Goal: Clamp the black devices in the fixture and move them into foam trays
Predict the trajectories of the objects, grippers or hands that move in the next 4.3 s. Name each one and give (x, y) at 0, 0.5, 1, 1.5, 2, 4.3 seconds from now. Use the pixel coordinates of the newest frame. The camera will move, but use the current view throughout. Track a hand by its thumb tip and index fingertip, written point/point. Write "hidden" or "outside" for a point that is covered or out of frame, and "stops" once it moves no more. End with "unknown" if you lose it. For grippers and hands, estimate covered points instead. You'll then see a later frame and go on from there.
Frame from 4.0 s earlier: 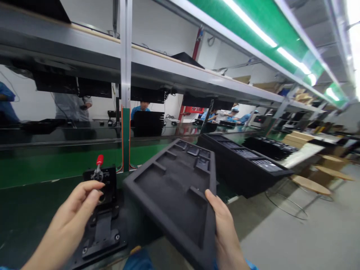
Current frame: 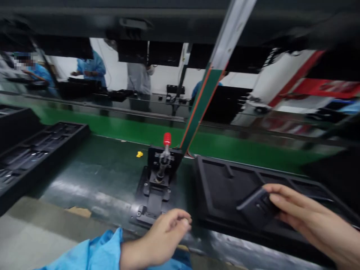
black device: (259, 208) (159, 207) (160, 203) (159, 205) (158, 205) (163, 205)
left hand: (188, 219)/(188, 218) (152, 210)/(152, 218) (152, 195)/(152, 211) (151, 202)/(141, 216) (150, 203)/(141, 212) (151, 228)/(151, 211)
right hand: (265, 189)/(264, 189) (164, 193)/(166, 192) (159, 206)/(159, 200) (159, 204)/(161, 202) (159, 207)/(160, 208) (183, 131)/(184, 133)

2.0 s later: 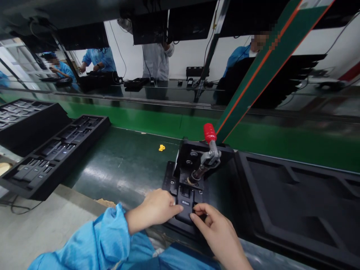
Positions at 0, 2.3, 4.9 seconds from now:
black device: (185, 204) (190, 205) (266, 170)
left hand: (180, 206)/(170, 216) (184, 237)/(182, 217) unknown
right hand: (192, 213)/(192, 213) (245, 120)/(241, 124) unknown

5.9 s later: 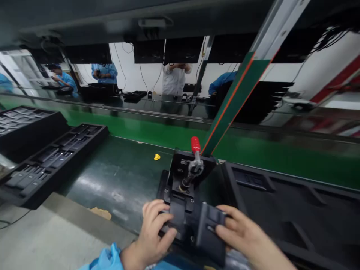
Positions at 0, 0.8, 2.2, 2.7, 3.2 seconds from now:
black device: (211, 231) (179, 215) (182, 214) (183, 216) (179, 212)
red-handled clamp lever: (196, 146) (196, 146) hidden hidden (212, 144)
left hand: (172, 227)/(171, 217) (177, 231)/(176, 213) (175, 246)/(175, 226) stops
right hand: (202, 222)/(203, 212) (182, 207)/(192, 223) unknown

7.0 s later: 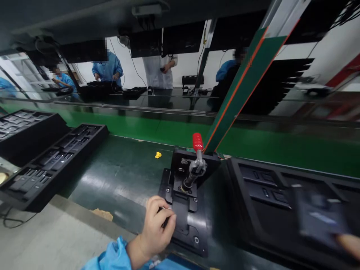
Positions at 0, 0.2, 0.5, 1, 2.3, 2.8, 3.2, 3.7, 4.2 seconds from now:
black device: hidden (200, 228) (178, 212) (178, 212) (169, 211) (169, 208) (170, 206) (174, 211) (182, 213)
left hand: (170, 214)/(174, 216) (168, 222)/(170, 218) (183, 250)/(174, 214) (177, 230)/(177, 214) (184, 247)/(181, 227) (186, 244)/(181, 225) (184, 246)/(181, 224) (172, 219)/(168, 218) (175, 214)/(175, 220)

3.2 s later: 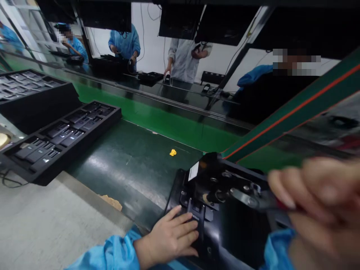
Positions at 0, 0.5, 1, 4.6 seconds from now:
black device: (195, 216) (194, 221) (199, 222) (314, 261)
left hand: (201, 259)/(197, 234) (189, 227)/(183, 223) (193, 222)/(190, 227) (188, 224)/(191, 227)

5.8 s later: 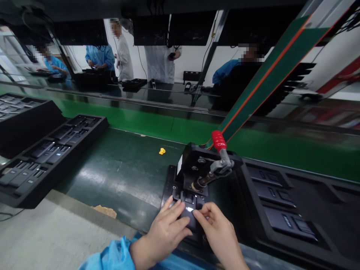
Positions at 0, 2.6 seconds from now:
red-handled clamp lever: (219, 141) (258, 155)
left hand: (190, 231)/(187, 221) (195, 253)/(192, 227)
right hand: (195, 210)/(203, 218) (254, 124)/(233, 153)

